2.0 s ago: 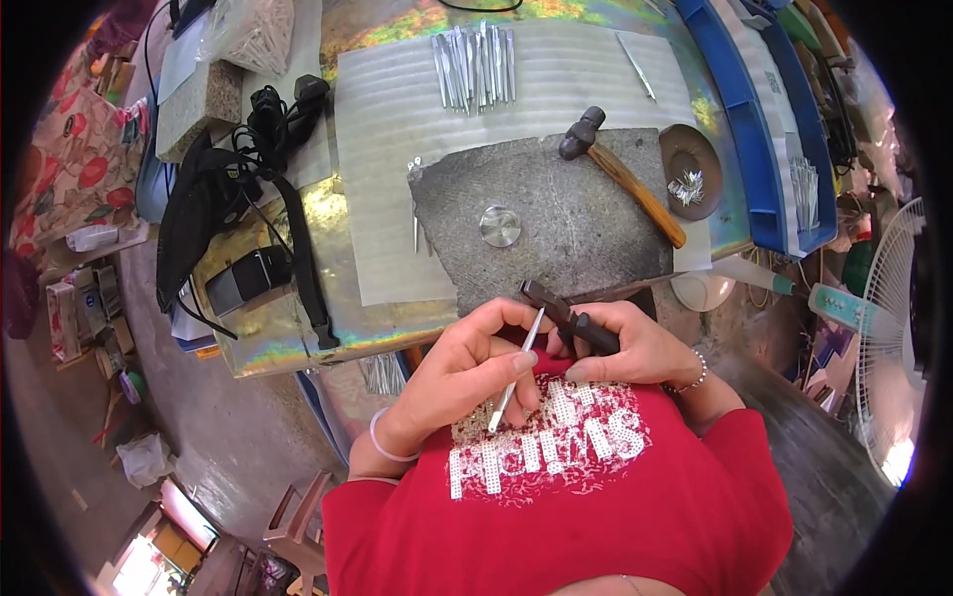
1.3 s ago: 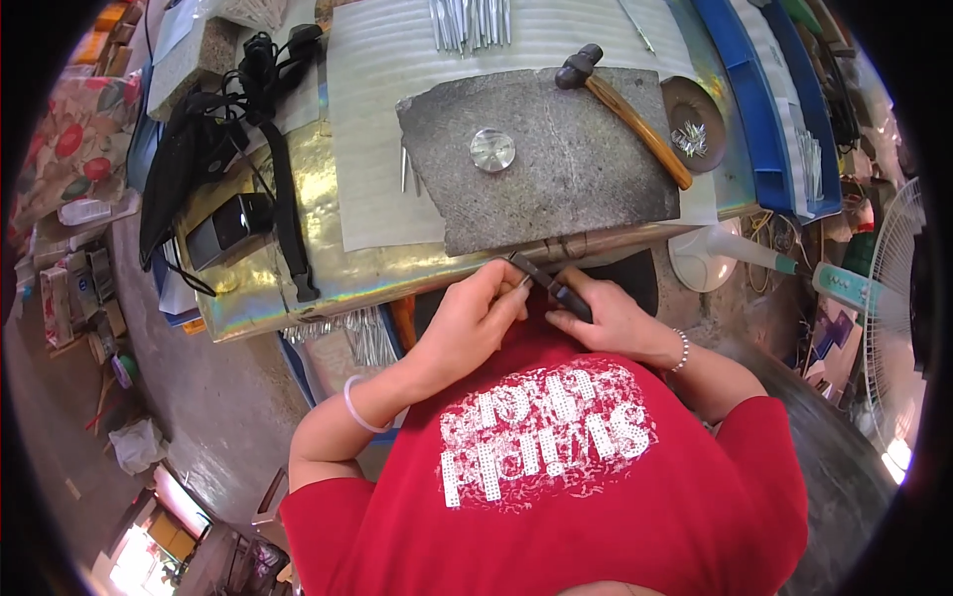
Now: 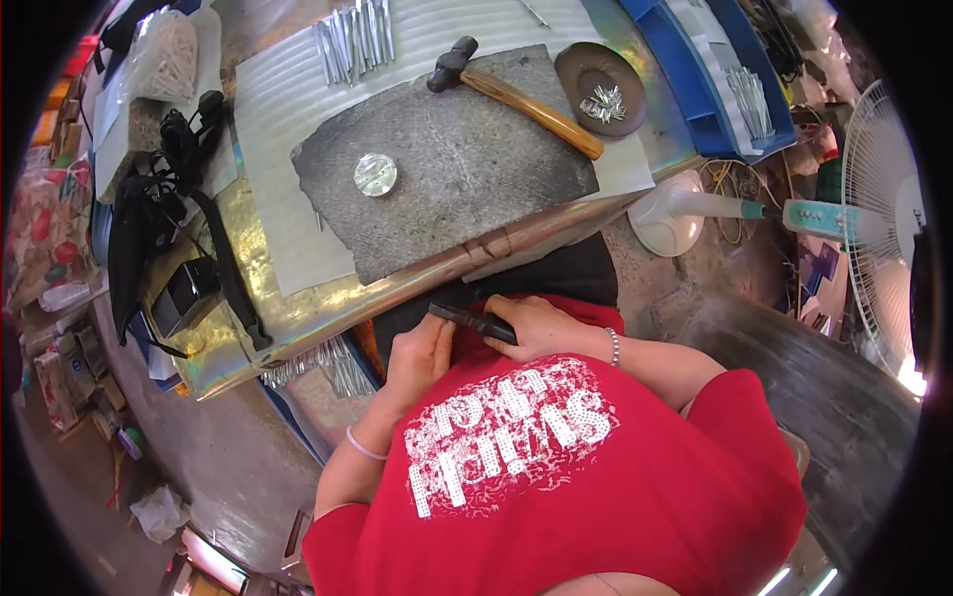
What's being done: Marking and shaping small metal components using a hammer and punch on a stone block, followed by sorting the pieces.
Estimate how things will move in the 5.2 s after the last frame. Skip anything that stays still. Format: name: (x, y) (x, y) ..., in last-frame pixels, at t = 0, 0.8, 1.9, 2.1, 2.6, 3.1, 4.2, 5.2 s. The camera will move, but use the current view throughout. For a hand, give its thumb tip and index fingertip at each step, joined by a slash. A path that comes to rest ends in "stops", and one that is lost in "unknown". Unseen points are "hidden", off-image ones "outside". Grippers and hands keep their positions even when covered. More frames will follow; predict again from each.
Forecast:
black-handled pliers: (474, 322) (475, 330) (472, 328) (469, 327) (469, 338) (467, 337) (463, 350) (478, 294)
left hand: (451, 325)/(449, 324) (457, 336)/(458, 341) (446, 332)/(446, 329) (449, 331)/(448, 328) (441, 348)/(444, 368) (445, 340)/(444, 341) (433, 356)/(434, 374) (448, 297)/(451, 303)
right hand: (486, 343)/(497, 323) (491, 349)/(491, 324) (489, 348)/(490, 324) (488, 346)/(490, 324) (490, 370)/(486, 333) (488, 360)/(488, 328) (486, 369)/(483, 335) (483, 325)/(484, 282)

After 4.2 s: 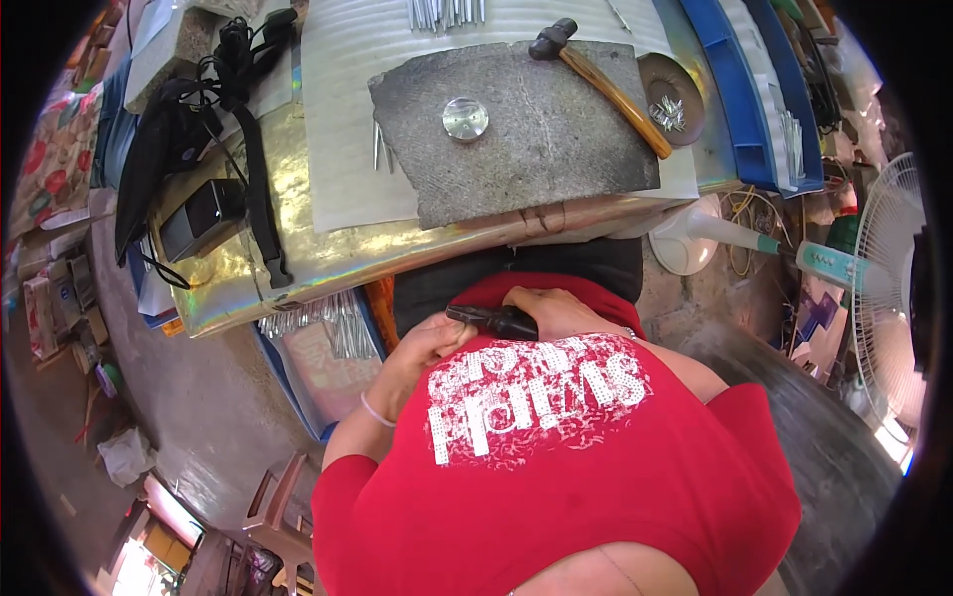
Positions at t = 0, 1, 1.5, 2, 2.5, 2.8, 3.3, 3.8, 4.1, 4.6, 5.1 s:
black-handled pliers: (493, 320) (523, 266) (637, 208) (705, 151) (684, 167) (690, 155) (702, 91) (685, 8) outside outside outside
slim silver metal strip: hidden (475, 256) (488, 223) hidden hidden hidden hidden hidden (516, 110) hidden hidden
left hand: (462, 322)/(457, 342) (497, 261)/(498, 268) (516, 213)/(512, 204) unknown
right hand: (511, 344)/(510, 311) (520, 297)/(526, 256) (622, 245)/(603, 203) (692, 162)/(710, 151) (675, 175)/(698, 163) (684, 164)/(703, 152) (713, 117)/(722, 102) (707, 32)/(707, 14) outside (743, 84)/(744, 67) (573, 249)/(574, 248)

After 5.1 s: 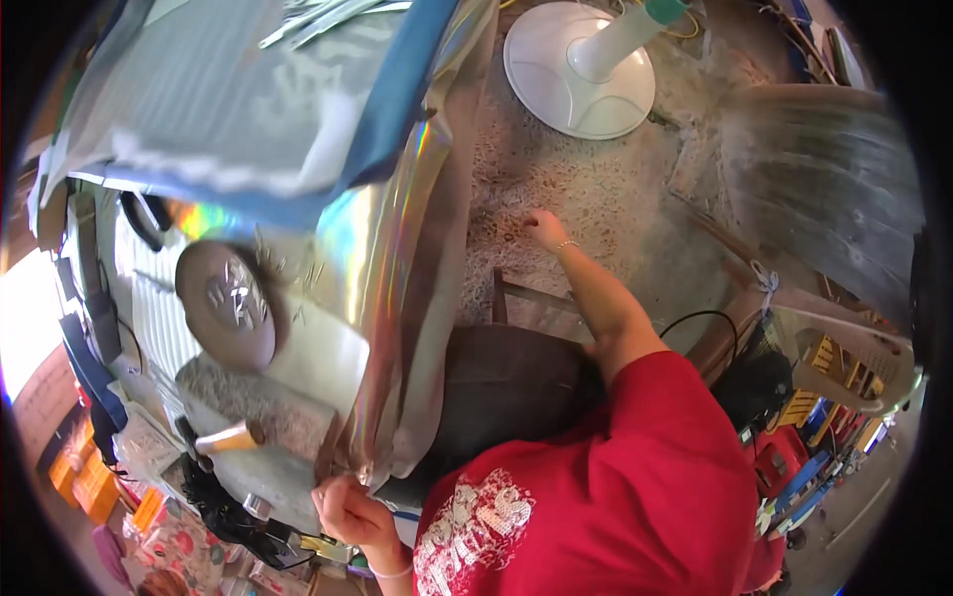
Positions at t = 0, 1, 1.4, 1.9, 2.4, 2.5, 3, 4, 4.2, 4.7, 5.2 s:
left hand: (338, 487)/(339, 480) (351, 472)/(356, 464) (353, 469)/(358, 458) (352, 463)/(359, 455) (358, 473)/(365, 467) (357, 475)/(365, 469) (356, 479)/(366, 470) (371, 472)/(380, 458) (371, 468)/(380, 457) (365, 454)/(368, 443) (432, 405)/(415, 372)
right hand: (523, 230)/(524, 225) (502, 220)/(511, 219) (511, 238)/(520, 237) (505, 243)/(507, 240) (485, 220)/(492, 222) (484, 220)/(491, 222) (486, 220)/(492, 222) (469, 214)/(476, 218) (486, 213)/(490, 214) (525, 250)/(527, 250) (535, 326)/(536, 325)

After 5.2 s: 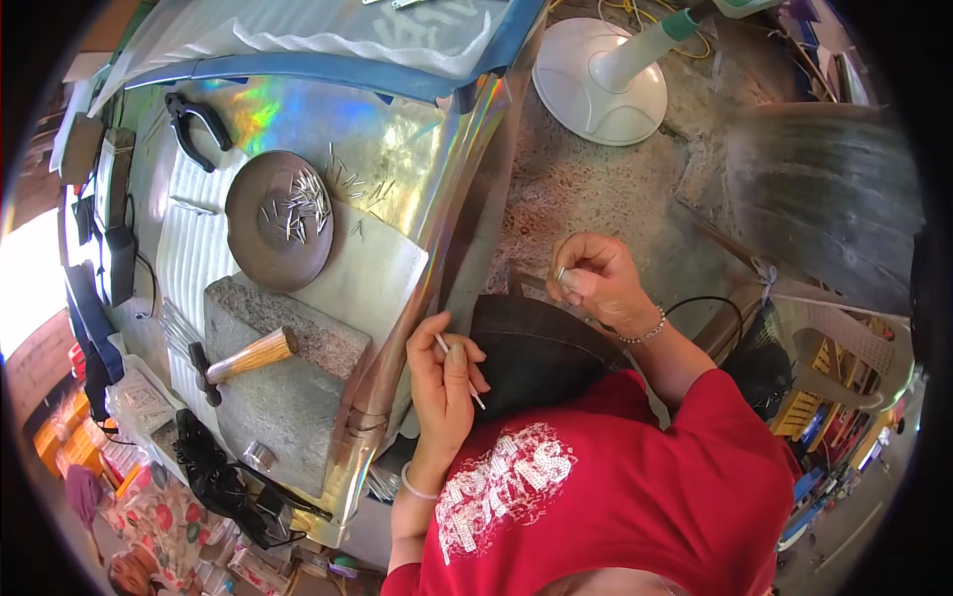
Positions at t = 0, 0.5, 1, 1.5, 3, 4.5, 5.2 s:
slim silver metal strip: (460, 371) (471, 366) (179, 328) (236, 204) (236, 220) (433, 389) (441, 342)
round brown dish of pins: (280, 221) (280, 221) (280, 221) (305, 204) (284, 210) (247, 212) (247, 212)
white ribbed foam sheet: (194, 268) (194, 268) (194, 268) (194, 268) (194, 268) (194, 268) (210, 299)
left hand: (459, 348)/(444, 315) (472, 344)/(455, 308) (199, 317)/(194, 293) (254, 214)/(242, 216) (251, 236)/(249, 244) (433, 401)/(415, 358) (403, 332)/(358, 281)
right hand: (560, 275)/(561, 275) (559, 261)/(556, 257) (390, 250)/(373, 232) (395, 179)/(381, 159) (277, 128)/(280, 117) (332, 167)/(334, 145) (416, 244)/(402, 209)

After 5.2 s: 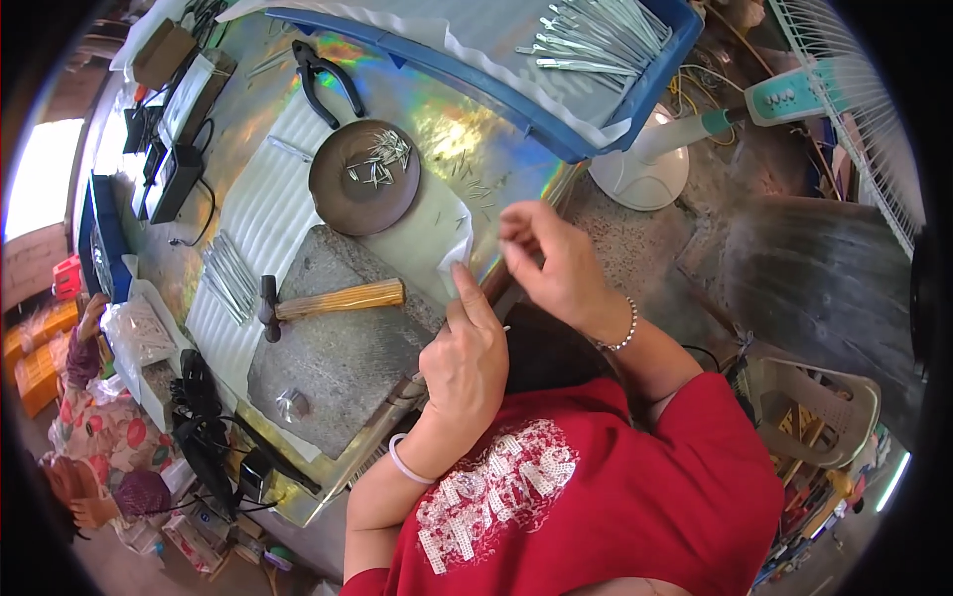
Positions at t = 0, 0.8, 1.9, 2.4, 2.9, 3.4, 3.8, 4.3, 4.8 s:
slim silver metal strip: (503, 329) hidden (437, 365) (437, 365) (441, 358) (500, 307) hidden hidden hidden
left hand: (469, 317)/(449, 265) (483, 312)/(465, 268) (488, 317)/(469, 268) (490, 315)/(467, 269) (491, 305)/(478, 264) (487, 288)/(472, 281) (474, 294)/(460, 289) (467, 292)/(452, 288) (475, 297)/(459, 288)
right hand: (507, 247)/(505, 218) (449, 171)/(453, 157) (440, 191)/(438, 179) (452, 219)/(443, 212) (465, 172)/(461, 157) (510, 198)/(489, 175) (473, 179)/(470, 170) (419, 171)/(413, 156) (487, 191)/(484, 176)

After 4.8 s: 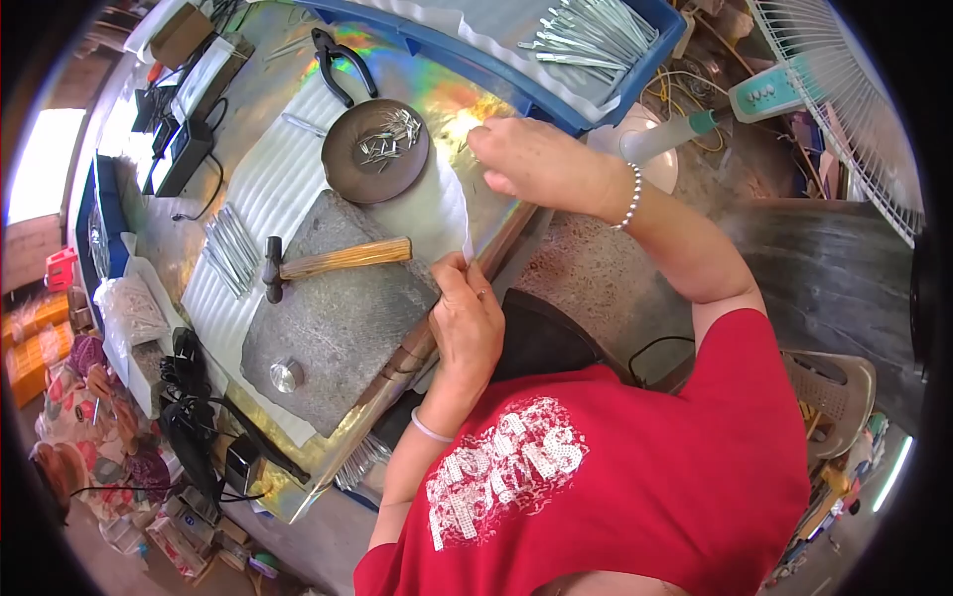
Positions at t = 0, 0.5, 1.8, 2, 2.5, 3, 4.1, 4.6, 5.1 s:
right hand: (491, 167)/(489, 153) (478, 147)/(471, 143) (431, 123)/(423, 113) (437, 115)/(429, 109) (438, 129)/(434, 122) (491, 192)/(489, 173) (437, 140)/(439, 115) (402, 115)/(403, 113) (385, 100)/(393, 100)

